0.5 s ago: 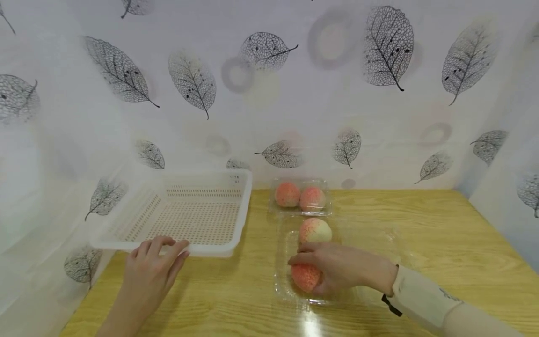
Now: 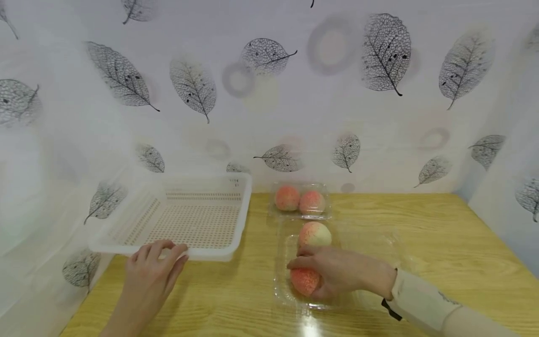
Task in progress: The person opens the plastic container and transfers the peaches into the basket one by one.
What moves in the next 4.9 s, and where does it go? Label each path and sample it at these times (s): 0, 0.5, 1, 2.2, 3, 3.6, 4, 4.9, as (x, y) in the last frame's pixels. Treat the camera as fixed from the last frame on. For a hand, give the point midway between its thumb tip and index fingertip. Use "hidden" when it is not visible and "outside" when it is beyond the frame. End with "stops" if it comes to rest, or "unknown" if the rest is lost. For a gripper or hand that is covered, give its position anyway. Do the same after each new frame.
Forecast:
pink-yellow peach: (307, 280) (308, 278) (309, 269) (311, 241) (300, 233) (293, 228) (288, 225) (278, 225)
left hand: (186, 255) (186, 255) (187, 254) (176, 251) stops
right hand: (298, 284) (302, 281) (305, 272) (306, 243) (295, 237) (287, 232) (283, 229) (274, 229)

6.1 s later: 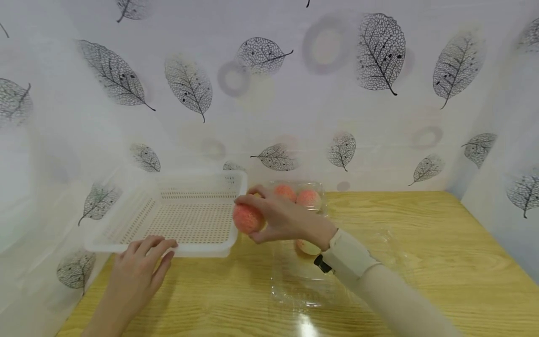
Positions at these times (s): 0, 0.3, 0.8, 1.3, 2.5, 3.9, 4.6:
pink-yellow peach: (249, 217) (246, 215) (232, 212) (222, 211) (206, 224) (197, 232) (185, 235)
right hand: (244, 221) (241, 218) (227, 216) (217, 215) (200, 230) (205, 226) (198, 235)

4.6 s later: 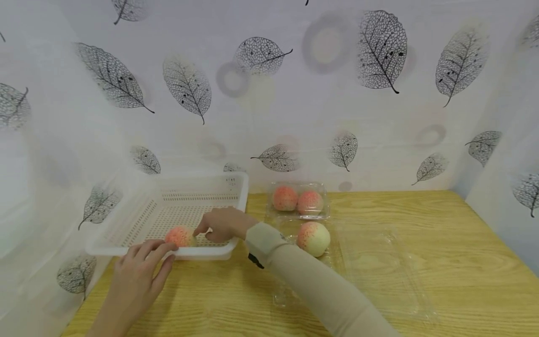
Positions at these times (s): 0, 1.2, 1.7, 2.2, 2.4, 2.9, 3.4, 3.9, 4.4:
right hand: (199, 237) (212, 222) (217, 220) (221, 228) (224, 229) (235, 230) (245, 231) (263, 230) (285, 230)

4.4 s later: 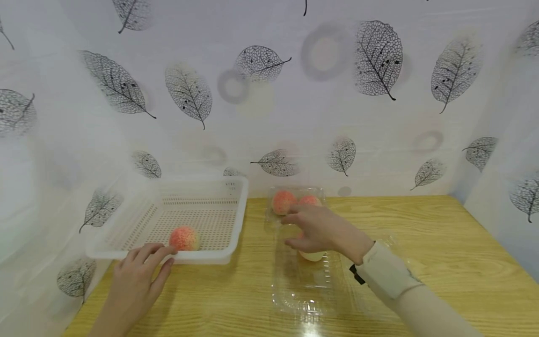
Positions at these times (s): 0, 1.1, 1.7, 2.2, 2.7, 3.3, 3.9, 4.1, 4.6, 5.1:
right hand: (283, 234) (305, 245) (304, 251) stops

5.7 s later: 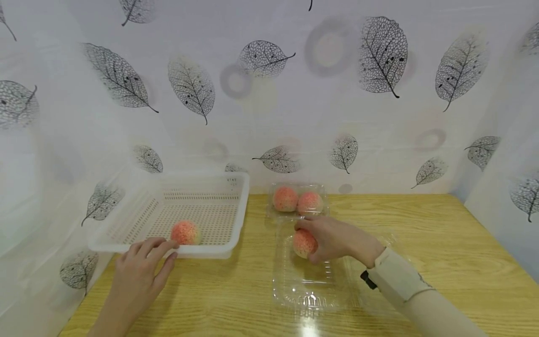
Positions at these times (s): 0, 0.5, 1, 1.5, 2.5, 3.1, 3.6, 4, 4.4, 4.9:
pink-yellow peach: (307, 243) (303, 240) (302, 237) (298, 235) (292, 232) (288, 230) (285, 227) (281, 226) (279, 225) (277, 226)
right hand: (305, 247) (302, 244) (299, 238) (295, 237) (289, 234) (284, 233) (281, 231) (278, 230) (274, 229) (273, 231)

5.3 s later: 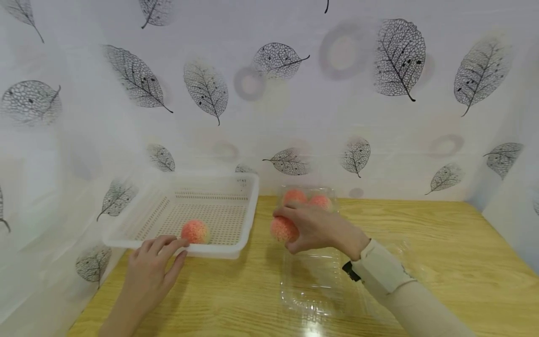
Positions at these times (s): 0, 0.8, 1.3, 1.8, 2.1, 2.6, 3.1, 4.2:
pink-yellow peach: (286, 228) (286, 227) (283, 226) (277, 225) (271, 224) (263, 225) (255, 225) (238, 220)
right hand: (281, 232) (281, 230) (278, 228) (271, 228) (267, 227) (259, 227) (251, 226) (234, 223)

